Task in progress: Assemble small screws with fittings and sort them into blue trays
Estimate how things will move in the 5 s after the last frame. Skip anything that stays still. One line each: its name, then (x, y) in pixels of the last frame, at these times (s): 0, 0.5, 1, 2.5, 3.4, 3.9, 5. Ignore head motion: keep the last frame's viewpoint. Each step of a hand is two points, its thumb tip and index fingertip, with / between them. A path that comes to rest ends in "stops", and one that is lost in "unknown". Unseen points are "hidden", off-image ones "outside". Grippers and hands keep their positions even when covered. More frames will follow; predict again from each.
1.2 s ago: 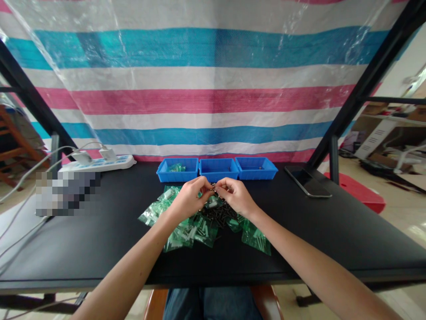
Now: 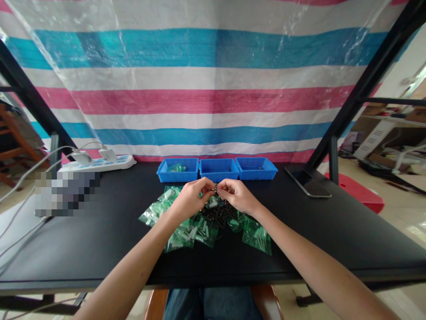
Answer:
small screw with metal fitting: (216, 188) (216, 189) (215, 188) (238, 171) (239, 171) (243, 166) hidden
small metal fittings: (201, 194) (202, 195) (200, 194) (199, 198) (200, 199) (201, 198) (195, 185)
left hand: (212, 191)/(214, 190) (213, 193)/(212, 194) (212, 191)/(211, 190) (206, 199)/(208, 201) (206, 200)/(208, 203) (207, 198)/(209, 200) (208, 182)/(207, 184)
right hand: (216, 191)/(217, 193) (217, 190)/(218, 193) (217, 189)/(216, 191) (238, 172)/(237, 174) (239, 172)/(237, 173) (246, 168)/(244, 169) (209, 196)/(208, 194)

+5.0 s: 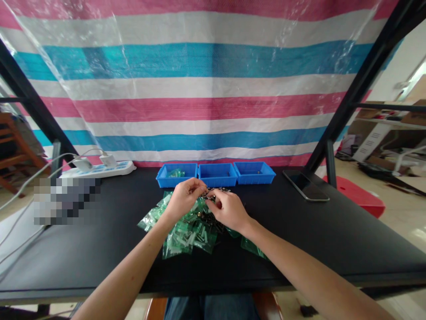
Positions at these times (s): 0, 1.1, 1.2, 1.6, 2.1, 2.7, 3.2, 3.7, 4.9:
small dark screw: (207, 196) (212, 194) (212, 194) (212, 195) (211, 195) (215, 197) (214, 195) stops
small metal fittings: (193, 190) (199, 192) (199, 193) (199, 194) (197, 194) (199, 201) stops
left hand: (206, 187)/(205, 189) (212, 189)/(212, 192) (212, 189)/(212, 192) (212, 190)/(212, 192) (212, 190)/(212, 193) (211, 196)/(217, 196) (208, 194)/(211, 197) stops
right hand: (207, 201)/(207, 199) (209, 197)/(213, 208) (210, 197)/(214, 208) (210, 196)/(215, 208) (210, 197)/(214, 210) (215, 201)/(217, 206) (214, 198)/(217, 203) (214, 196)/(213, 195) (216, 195)/(213, 195)

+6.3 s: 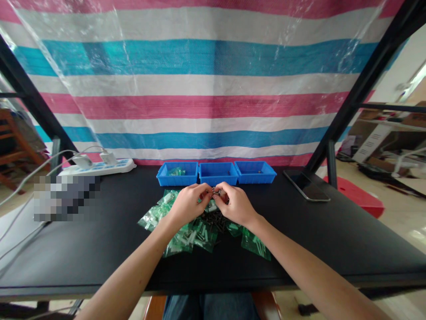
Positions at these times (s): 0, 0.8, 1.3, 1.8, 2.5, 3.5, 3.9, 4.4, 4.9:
small metal fittings: (200, 199) (201, 200) (203, 196) (211, 194) stops

